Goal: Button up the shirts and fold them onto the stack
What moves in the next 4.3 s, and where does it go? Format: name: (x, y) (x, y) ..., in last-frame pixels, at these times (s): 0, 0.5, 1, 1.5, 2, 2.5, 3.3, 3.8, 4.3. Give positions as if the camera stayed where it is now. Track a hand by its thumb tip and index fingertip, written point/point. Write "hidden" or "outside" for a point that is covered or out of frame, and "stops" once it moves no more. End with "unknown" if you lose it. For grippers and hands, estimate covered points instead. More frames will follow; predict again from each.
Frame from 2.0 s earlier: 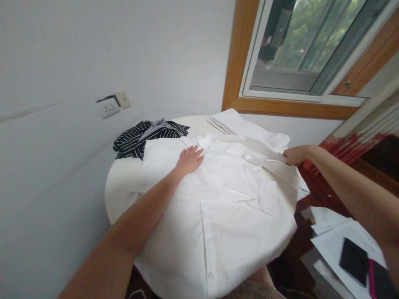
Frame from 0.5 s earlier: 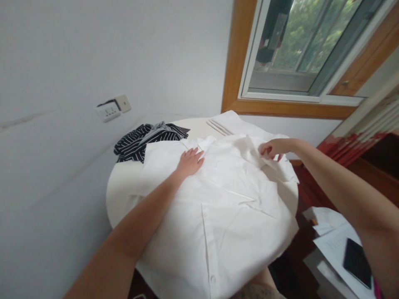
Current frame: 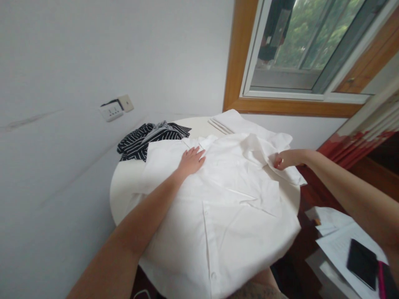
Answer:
white button-up shirt: (215, 207) (216, 208) (215, 205) (216, 206) (215, 212) (212, 215) (211, 214) (210, 223) (212, 213)
left hand: (204, 158)/(204, 151) (204, 158)/(204, 151) (204, 158)/(204, 151) (204, 158)/(204, 151) (202, 154)/(203, 145) (165, 195)/(167, 180) (189, 218)/(194, 206) (227, 227)/(227, 192) unknown

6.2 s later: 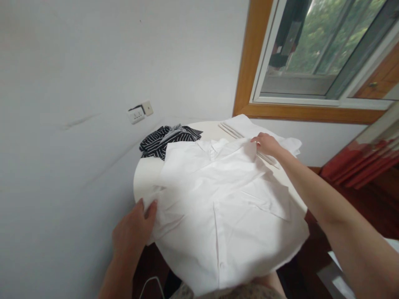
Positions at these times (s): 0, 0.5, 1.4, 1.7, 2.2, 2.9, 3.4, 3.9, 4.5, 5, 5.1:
white button-up shirt: (223, 208) (222, 205) (222, 208) (221, 207) (220, 206) (221, 206) (218, 201) (218, 197) (215, 203) (216, 209) (216, 211)
left hand: (154, 202)/(145, 207) (146, 206)/(141, 215) (186, 209)/(190, 191) (207, 195)/(212, 179) (210, 198)/(217, 185) (201, 167)/(205, 161) (192, 139)/(187, 141) (193, 131)/(193, 131) (180, 172)/(180, 174) (171, 179)/(176, 175) (170, 187)/(179, 180)
right hand: (259, 144)/(253, 143) (249, 134)/(249, 135) (237, 162)/(236, 155) (222, 172)/(219, 162) (217, 178)/(213, 166) (226, 158)/(225, 154) (230, 138)/(233, 140) (231, 128)/(231, 128) (249, 169)/(243, 168) (256, 182)/(246, 178) (255, 191)/(246, 187)

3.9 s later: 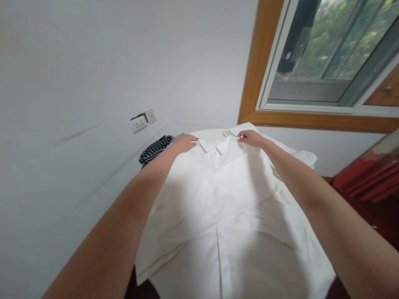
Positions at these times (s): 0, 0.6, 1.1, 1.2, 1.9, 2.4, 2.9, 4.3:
white button-up shirt: (223, 218) (221, 231) (222, 244) (222, 246) (225, 246) (226, 238) (227, 239) (222, 238)
left hand: (196, 142)/(197, 142) (182, 191)/(182, 193) (171, 203)/(177, 198) (169, 212)/(180, 203) (177, 215)/(183, 204) (181, 205)/(191, 192) (187, 209)/(192, 206) (183, 180)/(180, 172)
right hand: (238, 140)/(238, 139) (259, 189)/(253, 187) (270, 210)/(257, 204) (270, 222)/(257, 215) (261, 217)/(246, 210) (266, 192)/(251, 186) (260, 206)/(252, 204) (247, 169)/(247, 164)

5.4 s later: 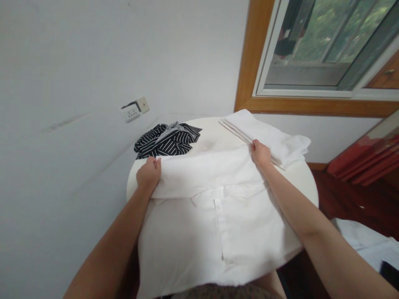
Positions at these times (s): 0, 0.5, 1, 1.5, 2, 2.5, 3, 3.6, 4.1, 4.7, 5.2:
white button-up shirt: (215, 216) (215, 216) (216, 217) (213, 214) (214, 214) (214, 213) (217, 210) (217, 211) (216, 208) (213, 203) (208, 184)
left hand: (159, 160)/(157, 163) (161, 161)/(158, 166) (160, 161)/(159, 167) (158, 158)/(156, 161) (190, 163)/(192, 156) (187, 166)/(183, 156) (182, 168)/(185, 161) (204, 195)/(206, 182) (168, 164)/(156, 166) (162, 156)/(156, 155) (186, 157)/(186, 146)
right hand: (253, 145)/(253, 145) (258, 153)/(257, 152) (255, 148)/(256, 147) (253, 142)/(254, 143) (229, 153)/(226, 149) (237, 153)/(239, 147) (240, 154)/(238, 148) (241, 201)/(234, 184) (257, 156)/(259, 152) (260, 145)/(261, 143) (232, 154)/(230, 145)

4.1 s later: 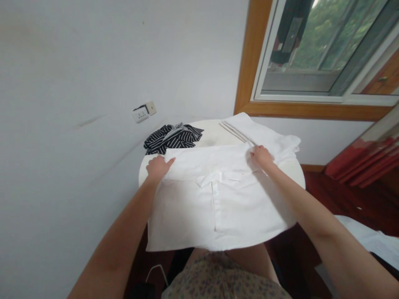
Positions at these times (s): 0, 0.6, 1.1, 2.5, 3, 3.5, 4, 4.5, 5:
white button-up shirt: (215, 198) (213, 192) (208, 176) (209, 172) (210, 147) (206, 151) (209, 152) (208, 153) (205, 153)
left hand: (173, 158)/(162, 160) (169, 150)/(164, 150) (190, 153)/(190, 143) (168, 198)/(178, 192) (176, 135)/(173, 135) (175, 140)/(172, 139) (200, 156)/(199, 148) (186, 152)/(184, 146) (172, 147)/(160, 141)
right hand: (252, 152)/(254, 150) (254, 142)/(255, 141) (230, 150)/(229, 143) (267, 192)/(258, 189) (252, 137)/(253, 138) (247, 141)/(250, 138) (217, 154)/(220, 148) (231, 151)/(234, 146) (243, 147)/(243, 145)

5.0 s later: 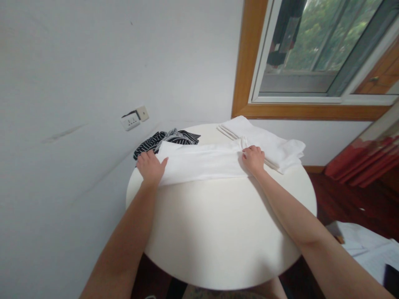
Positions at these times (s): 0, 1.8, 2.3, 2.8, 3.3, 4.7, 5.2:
white button-up shirt: (203, 163) (281, 126) (264, 141) stops
black-and-white striped shirt: (162, 140) (162, 140) (162, 140) (168, 141) (163, 147) (211, 158) (205, 163)
left hand: (166, 158)/(151, 152) (209, 105)/(204, 103) (221, 139)/(220, 137) (183, 147)/(182, 141) (183, 156)/(182, 151) (195, 153)/(196, 155) (163, 143)/(166, 146)
right hand: (245, 155)/(244, 152) (334, 110)/(327, 108) (285, 155)/(288, 153) (301, 152)/(308, 151) (220, 163)/(217, 158) (253, 148)/(249, 150) (245, 150)/(244, 144)

